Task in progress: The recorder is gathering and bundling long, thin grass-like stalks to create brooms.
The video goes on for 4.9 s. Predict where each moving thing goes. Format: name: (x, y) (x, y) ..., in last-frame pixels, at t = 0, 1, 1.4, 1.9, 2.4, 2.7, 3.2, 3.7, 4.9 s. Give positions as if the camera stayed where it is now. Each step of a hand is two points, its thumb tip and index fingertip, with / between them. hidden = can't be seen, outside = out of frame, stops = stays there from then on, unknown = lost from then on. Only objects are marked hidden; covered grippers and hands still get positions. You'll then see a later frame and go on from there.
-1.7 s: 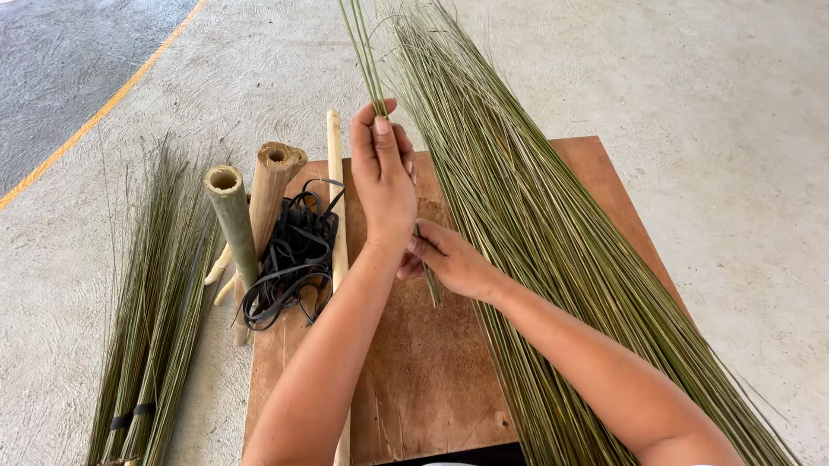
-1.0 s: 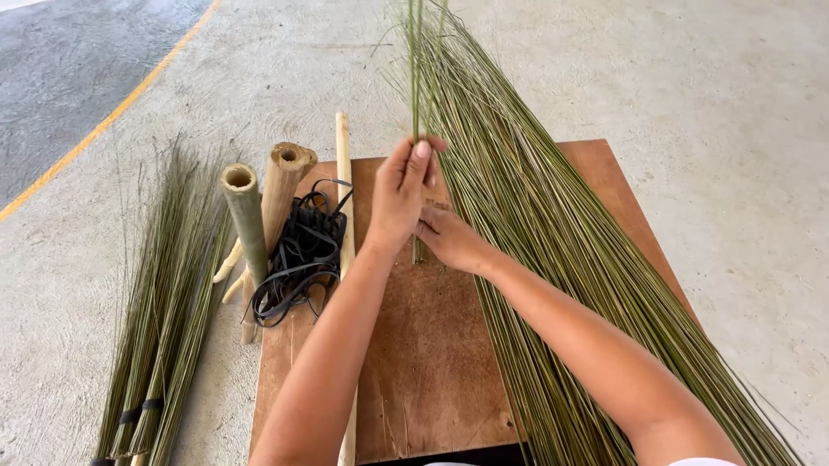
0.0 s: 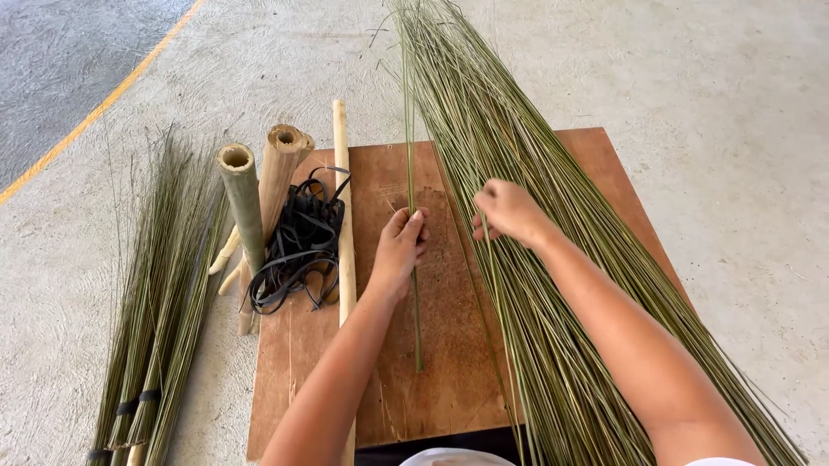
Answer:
bundle of thin green stalks: (412, 194) (404, 130) (409, 119) (412, 137) (411, 139) (413, 139) (404, 141) (404, 156) (432, 108)
left hand: (418, 216)/(428, 217) (413, 138)/(423, 145) (412, 111)/(425, 104) (413, 157)/(434, 162) (420, 173)/(428, 185) (421, 175)/(430, 189) (413, 171)/(423, 184) (415, 172)/(428, 182) (437, 117)/(444, 112)
right hand: (477, 197)/(477, 211) (438, 202)/(428, 196) (405, 205)/(418, 204) (401, 234)/(405, 228) (459, 248)/(488, 236) (481, 246)/(483, 254) (472, 209)/(476, 223) (468, 178)/(458, 188) (431, 51)/(411, 56)

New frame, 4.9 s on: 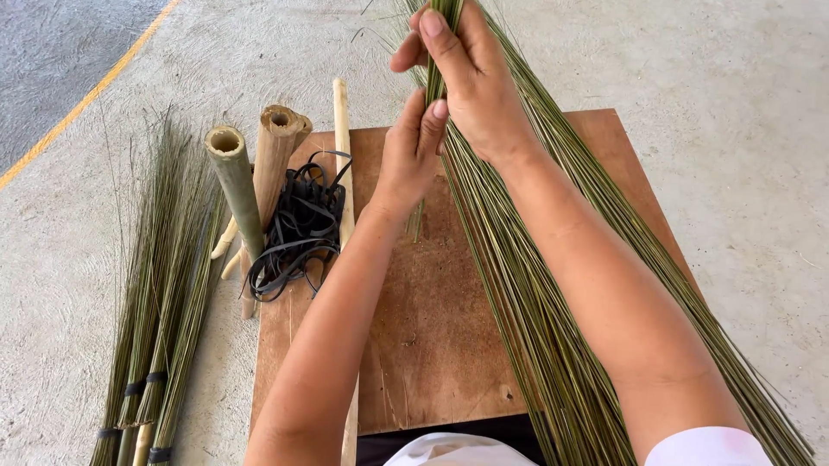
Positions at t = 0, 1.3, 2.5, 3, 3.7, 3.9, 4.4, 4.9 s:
bundle of thin green stalks: (434, 93) (409, 135) (457, 157) (440, 149) (392, 94) (404, 124) (437, 136) (422, 138)
left hand: (440, 103)/(447, 97) (426, 177)/(435, 180) (469, 191)/(482, 197) (450, 150)/(465, 170) (413, 77)/(417, 90) (415, 152)/(417, 162) (458, 172)/(455, 156) (450, 172)/(452, 167)
right hand: (432, 31)/(412, 37) (505, 212)/(511, 207) (486, 124)/(475, 140) (457, 53)/(434, 88) (477, 113)/(440, 140) (448, 129)/(422, 136) (431, 53)/(417, 83) (391, 119)/(376, 92)

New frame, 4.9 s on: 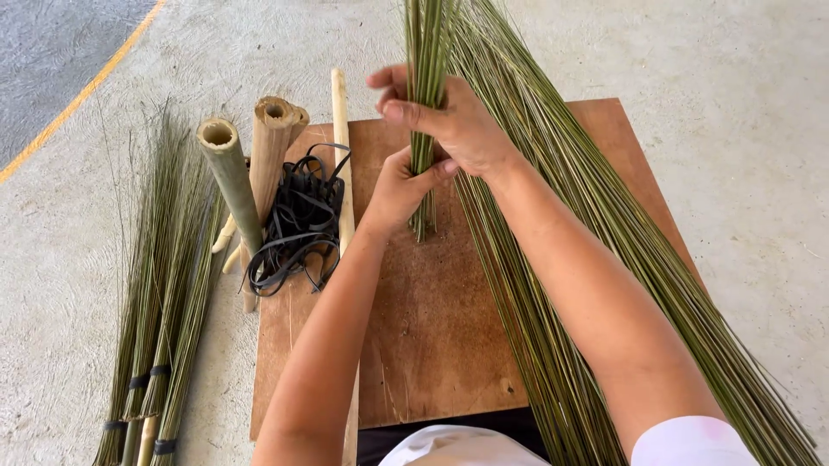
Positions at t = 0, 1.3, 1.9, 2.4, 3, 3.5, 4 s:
bundle of thin green stalks: (424, 129) (398, 152) (397, 157) (455, 180) (405, 169) (426, 142) (390, 67)
left hand: (452, 164)/(454, 158) (422, 172)/(424, 195) (422, 181)/(428, 198) (480, 206)/(491, 216) (425, 179)/(427, 194) (446, 146)/(448, 154) outside/(414, 24)
right hand: (391, 109)/(376, 82) (461, 225)/(488, 223) (471, 189)/(482, 203) (479, 128)/(465, 143) (460, 220)/(480, 221) (459, 102)/(446, 117) (485, 112)/(447, 142)

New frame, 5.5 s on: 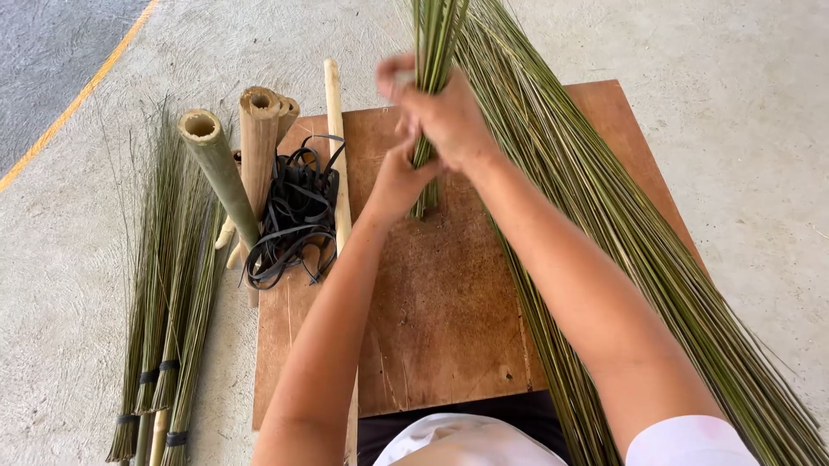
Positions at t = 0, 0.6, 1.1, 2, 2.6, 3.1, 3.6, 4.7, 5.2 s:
bundle of thin green stalks: (426, 110) (439, 97) (419, 105) (414, 110) (396, 148) (395, 169) (400, 169) (484, 198) (482, 200)
left hand: (446, 161)/(448, 155) (448, 182)/(439, 165) (443, 174)/(438, 185) (437, 180)/(432, 190) (425, 178)/(423, 198) (417, 203)/(411, 220) (421, 203)/(416, 219) (510, 217)/(512, 222) (518, 222)/(513, 223)
right hand: (378, 85)/(376, 75) (397, 98)/(385, 107) (374, 101)/(361, 101) (380, 147)/(358, 104) (467, 204)/(497, 174) (510, 187)/(510, 188) (492, 180)/(511, 190) (476, 117)/(468, 126) (469, 120)/(460, 126)

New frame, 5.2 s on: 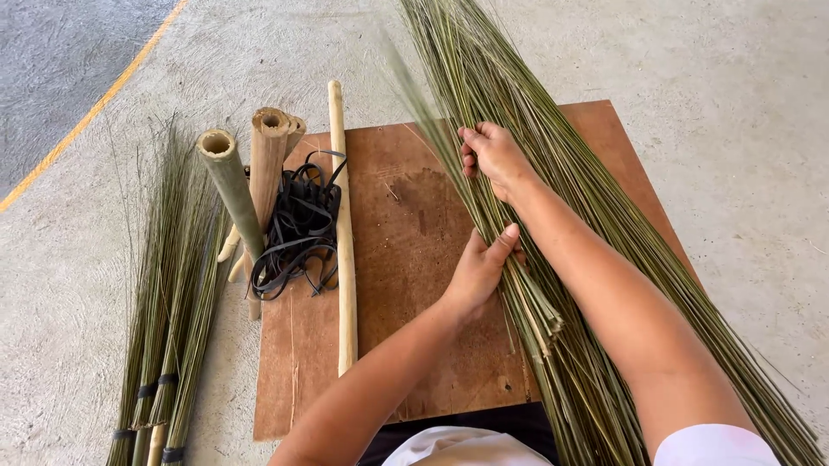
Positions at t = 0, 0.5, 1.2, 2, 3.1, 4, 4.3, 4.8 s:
bundle of thin green stalks: (479, 207) (428, 172) (390, 106) (359, 126) (426, 114) (402, 115) (402, 115) (407, 120)
left hand: (513, 228)/(509, 229) (452, 176)/(453, 181) (405, 61)/(400, 44) (384, 122)/(377, 127) (439, 187)/(422, 167) (432, 104)/(433, 109) (430, 115)/(428, 127) (435, 116)/(425, 115)
right hand: (467, 131)/(458, 137) (475, 190)/(478, 191) (432, 204)/(432, 214) (425, 127)/(413, 144) (382, 123)/(380, 118) (374, 204)/(400, 156) (377, 203)/(394, 168) (382, 202)/(385, 195)

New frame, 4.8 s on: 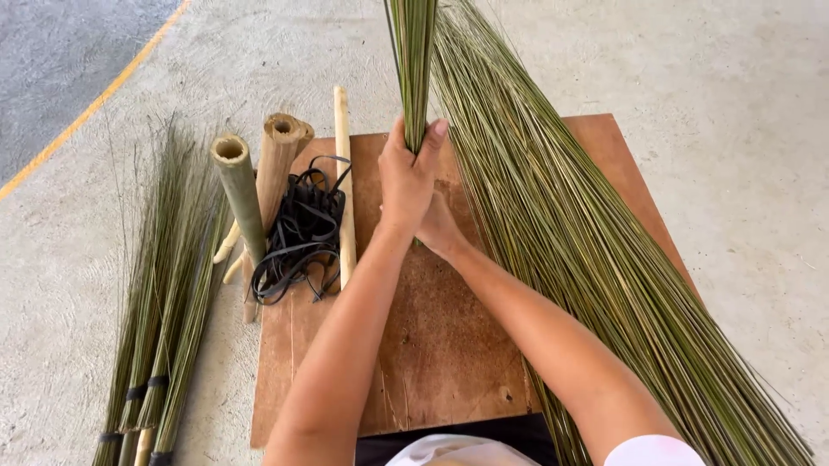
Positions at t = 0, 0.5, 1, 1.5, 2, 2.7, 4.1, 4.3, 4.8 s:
bundle of thin green stalks: (414, 123) (420, 131) (419, 130) (416, 133) (419, 136) (408, 132) (407, 157) (402, 160) (437, 166)
small handful of green stalks: hidden hidden hidden hidden hidden hidden (488, 220) (497, 214) (525, 187)
left hand: (444, 120)/(433, 119) (455, 142)/(446, 153) (449, 146)/(433, 168) (444, 158)/(433, 175) (441, 164)/(437, 175) (436, 160)/(428, 174) (435, 167)/(428, 185) (431, 163)/(424, 185) (462, 168)/(459, 183)
right hand: (386, 204)/(389, 197) (391, 213)/(398, 189) (396, 207)/(397, 203) (396, 218)/(398, 216) (401, 219)/(403, 209) (393, 216)/(398, 202) (480, 223)/(493, 238) (489, 187)/(487, 202) (527, 59)/(504, 76)

